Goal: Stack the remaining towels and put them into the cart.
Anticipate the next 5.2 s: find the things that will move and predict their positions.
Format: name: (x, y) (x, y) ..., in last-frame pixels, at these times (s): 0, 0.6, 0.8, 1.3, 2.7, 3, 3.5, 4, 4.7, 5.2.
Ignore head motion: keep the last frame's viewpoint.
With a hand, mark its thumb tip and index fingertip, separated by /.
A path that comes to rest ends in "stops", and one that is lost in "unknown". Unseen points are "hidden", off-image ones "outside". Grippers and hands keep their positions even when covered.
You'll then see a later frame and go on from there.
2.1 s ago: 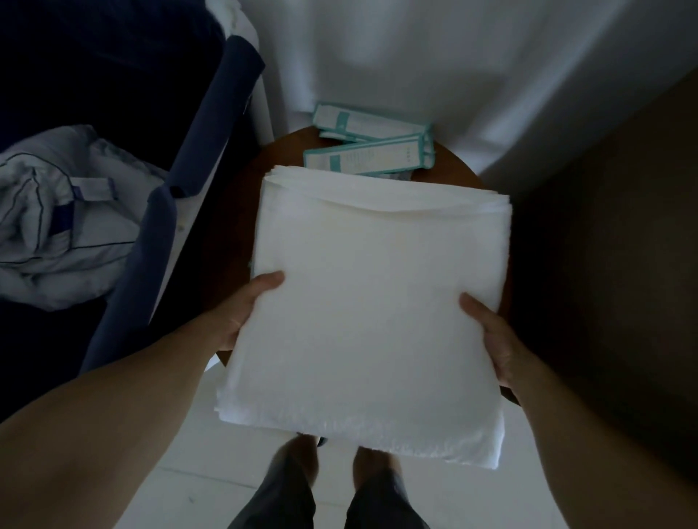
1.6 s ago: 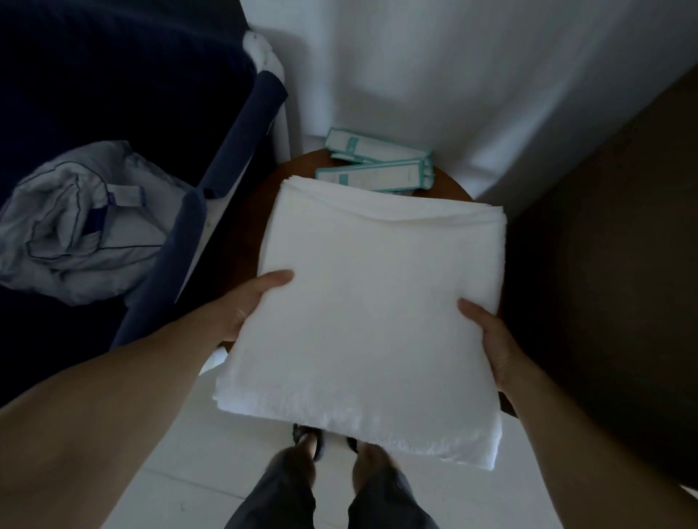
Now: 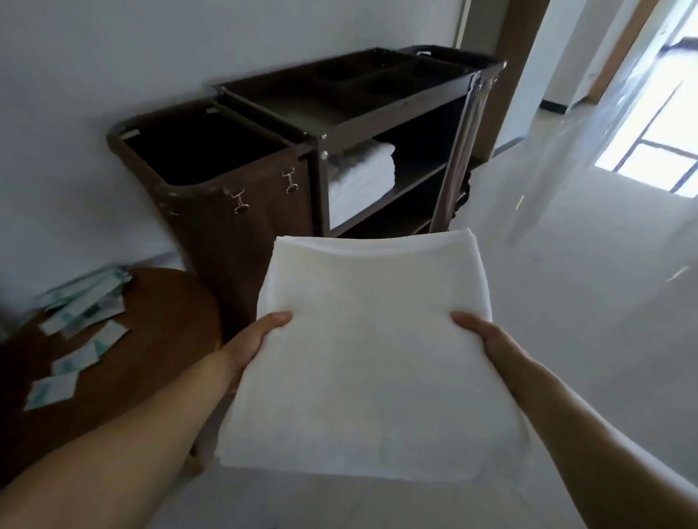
stack of folded white towels: (373, 351) (504, 252) (516, 218) (502, 165) (429, 162) (429, 161) (429, 159) (438, 151) (436, 155) (447, 146)
left hand: (291, 317)/(302, 331) (442, 211)/(448, 226) (460, 179)/(464, 193) (456, 140)/(456, 151) (407, 138)/(391, 159) (405, 140)/(388, 161) (406, 147)/(383, 164) (428, 158)/(414, 144) (429, 202)/(448, 185) (430, 164)/(440, 132)
right hand: (450, 322)/(442, 335) (579, 230)/(557, 247) (585, 200)/(564, 217) (545, 142)/(533, 161) (429, 125)/(432, 131) (438, 130)/(430, 120) (435, 148)/(427, 132) (453, 174)/(445, 154) (448, 181)/(448, 173) (454, 152)/(455, 141)

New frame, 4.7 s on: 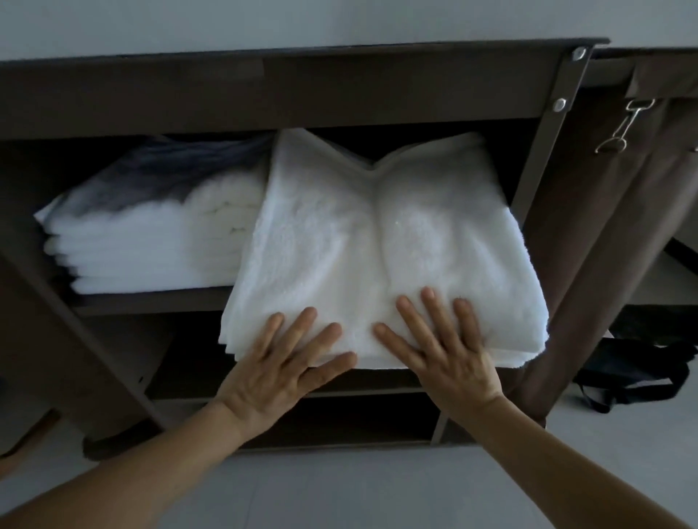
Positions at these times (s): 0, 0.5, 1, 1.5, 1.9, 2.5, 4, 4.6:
stack of folded white towels: (384, 256) (382, 242) (381, 242) (384, 242) (383, 250) (381, 243) (377, 219) (377, 218)
left hand: (305, 358)/(346, 346) (322, 267)/(329, 189) (318, 290)/(331, 228) (278, 287)/(261, 259) (250, 269)/(263, 291) (267, 267)/(278, 273) (294, 233)/(297, 237) (352, 204)/(347, 187)
right hand: (418, 335)/(384, 316) (429, 269)/(409, 236) (450, 273)/(424, 236) (403, 335)/(432, 290) (488, 255)/(511, 292) (493, 267)/(468, 288) (455, 195)/(451, 222) (378, 174)/(385, 169)

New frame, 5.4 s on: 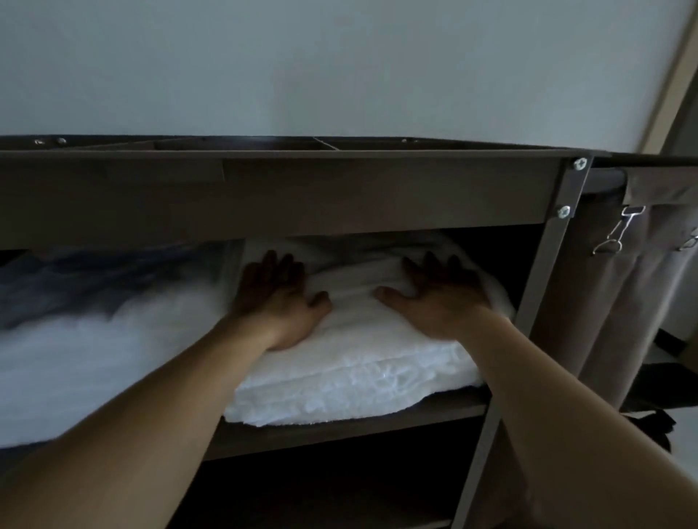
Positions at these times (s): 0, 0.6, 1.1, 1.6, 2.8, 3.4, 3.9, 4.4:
stack of folded white towels: (365, 333) (341, 316) (354, 325) (365, 323) (368, 316) (370, 314) (365, 327) (359, 318)
left hand: (326, 293)/(301, 261) (233, 280)/(229, 250) (231, 389)/(220, 276) (264, 368)/(241, 289) (210, 377)/(215, 313) (291, 313)/(276, 270) (271, 300)/(270, 277) (197, 287)/(193, 267)
right hand: (379, 288)/(404, 254) (225, 335)/(257, 263) (272, 432)/(241, 328) (304, 400)/(253, 333) (315, 384)/(282, 300) (269, 340)/(292, 288) (347, 301)/(367, 266) (251, 302)/(274, 265)

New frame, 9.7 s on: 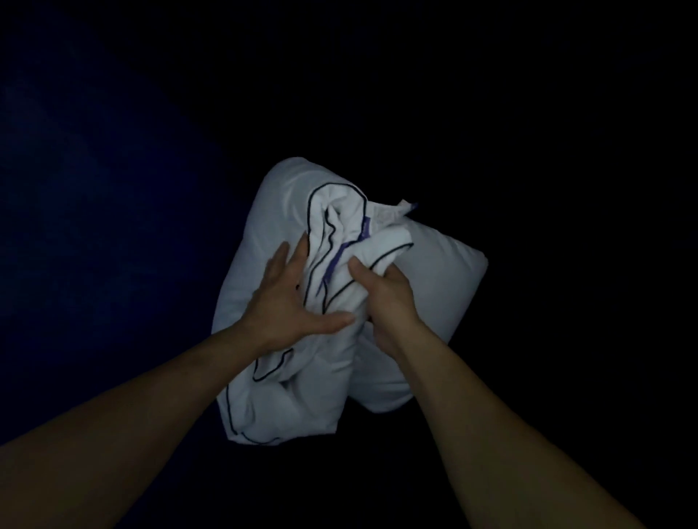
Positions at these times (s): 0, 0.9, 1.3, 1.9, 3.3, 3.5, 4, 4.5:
white bedding with dark piping: (305, 305) (312, 274) (293, 305) hidden hidden hidden hidden hidden
plain white pillow: (425, 289) (398, 303) (411, 314) hidden hidden hidden outside outside
left hand: (354, 319)/(305, 230) (336, 243)/(312, 235) (312, 234)/(286, 236) unknown
right hand: (347, 260)/(347, 252) (420, 290)/(430, 299) (433, 269)/(440, 269) unknown

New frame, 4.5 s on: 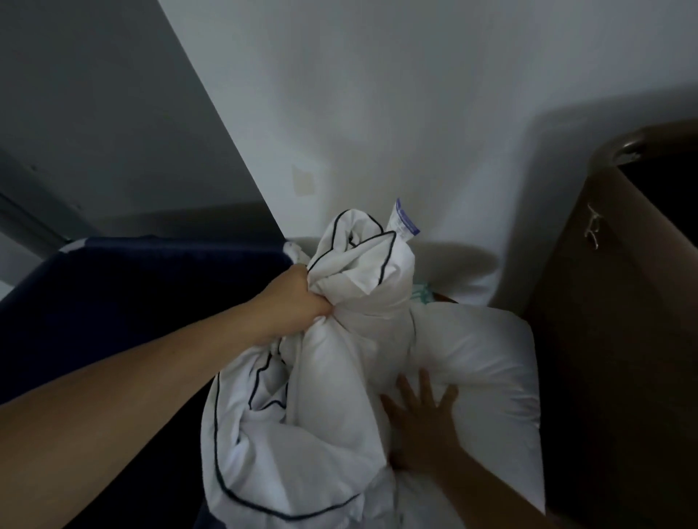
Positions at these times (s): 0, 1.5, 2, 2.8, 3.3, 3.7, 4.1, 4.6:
white bedding with dark piping: (311, 376) (421, 415) (409, 408) (418, 415) (427, 416) (429, 417) (433, 410) (436, 417)
left hand: (324, 306)/(321, 311) (518, 400)/(446, 351) unknown
right hand: (384, 483)/(389, 428) (525, 352)/(530, 335) (428, 361)/(487, 305) (495, 357)/(513, 310) (451, 376)/(468, 323) (466, 394)/(485, 338) (469, 412)/(497, 376) (505, 412)/(590, 441)

